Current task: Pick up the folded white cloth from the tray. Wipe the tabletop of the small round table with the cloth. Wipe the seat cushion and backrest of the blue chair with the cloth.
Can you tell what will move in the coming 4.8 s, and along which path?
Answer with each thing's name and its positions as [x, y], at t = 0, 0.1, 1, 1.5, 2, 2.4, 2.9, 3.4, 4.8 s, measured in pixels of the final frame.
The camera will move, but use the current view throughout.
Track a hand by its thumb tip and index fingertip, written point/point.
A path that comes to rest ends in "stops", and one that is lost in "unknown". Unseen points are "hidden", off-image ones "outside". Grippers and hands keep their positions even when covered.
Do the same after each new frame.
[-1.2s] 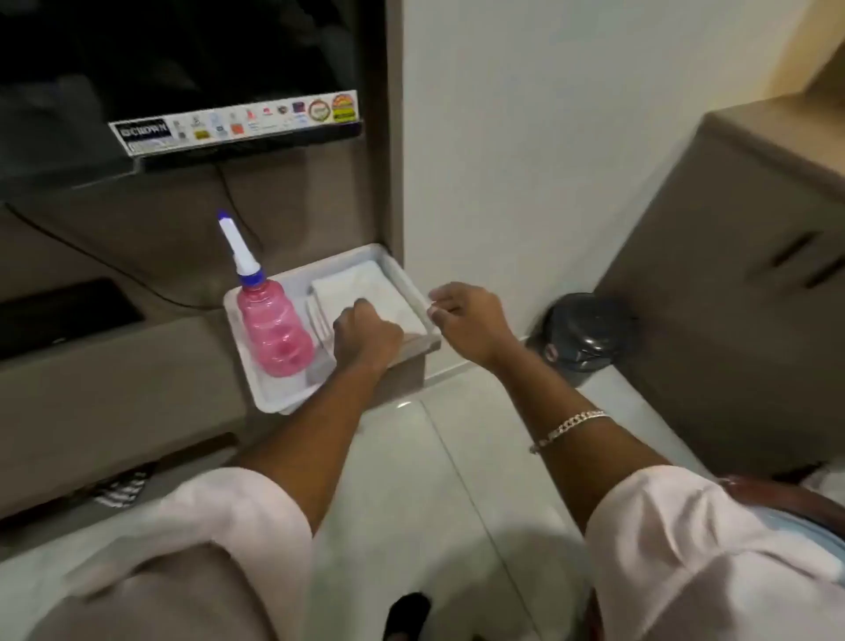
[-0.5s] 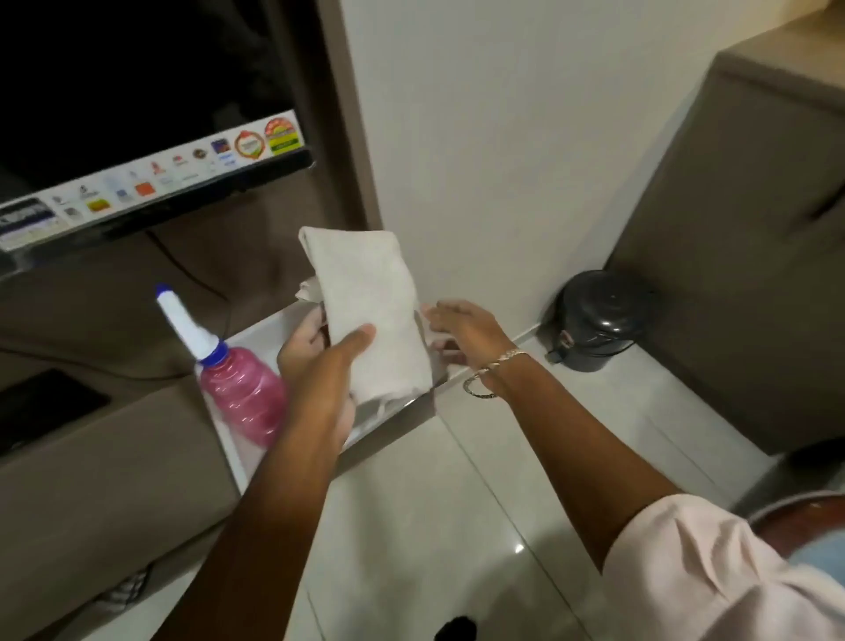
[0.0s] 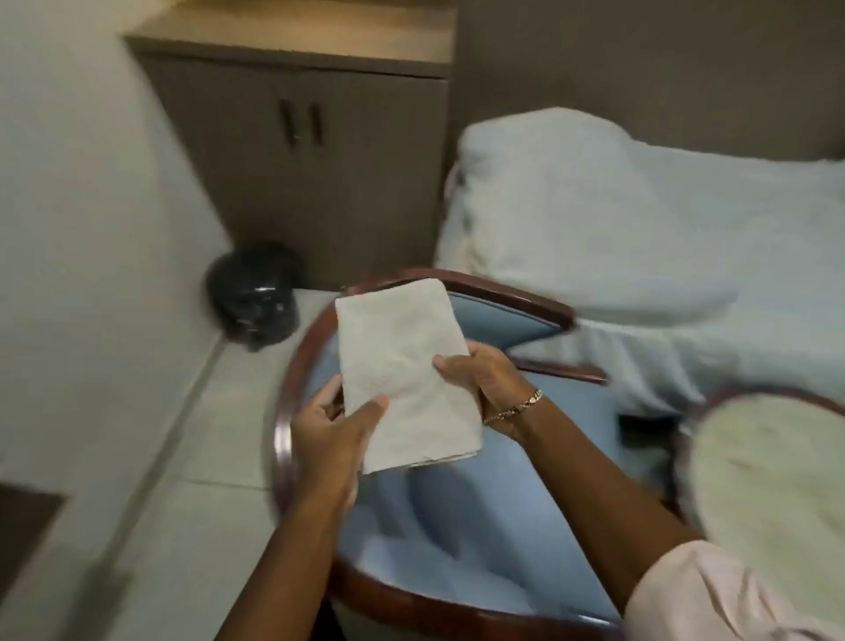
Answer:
folded white cloth: [407, 375] [534, 399] [724, 479] [737, 435] [786, 478] outside outside [836, 534] [475, 452]
left hand: [385, 402]/[368, 371] [514, 422]/[499, 391] [606, 440]/[587, 406] [599, 441]/[585, 404] [603, 439]/[588, 404] [761, 471]/[738, 433] [765, 435]/[742, 403] [735, 487]/[712, 452] [485, 546]/[423, 535]
right hand: [433, 369]/[423, 360] [557, 401]/[545, 392] [688, 471]/[697, 445] [704, 414]/[729, 404] [752, 457]/[778, 445] outside outside [804, 535]/[803, 512] [451, 483]/[440, 443]

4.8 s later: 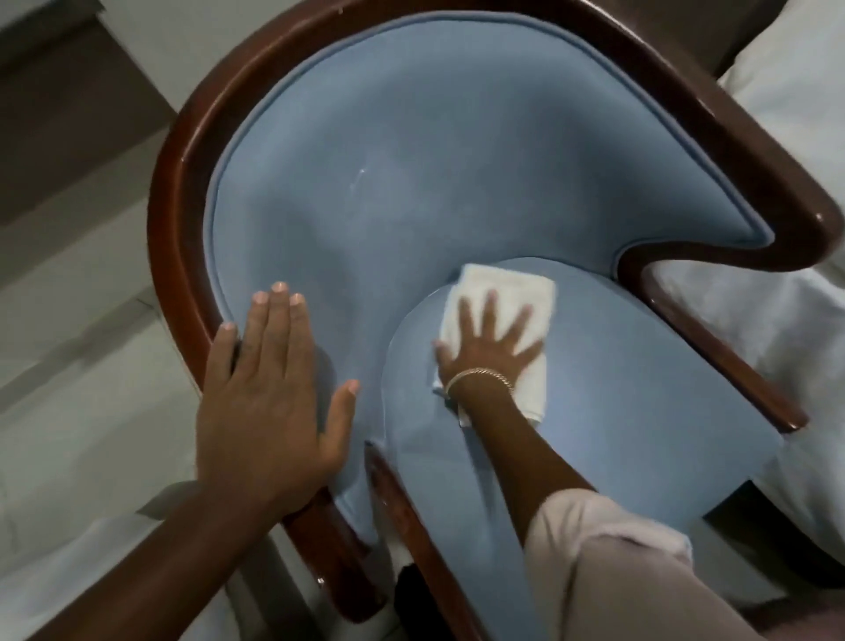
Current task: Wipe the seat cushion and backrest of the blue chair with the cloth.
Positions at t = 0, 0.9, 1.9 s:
folded white cloth: [498, 342] [386, 196] outside
left hand: [348, 380]/[293, 301] [277, 77]/[302, 27] outside
right hand: [442, 345]/[466, 300] [347, 174]/[414, 159] outside

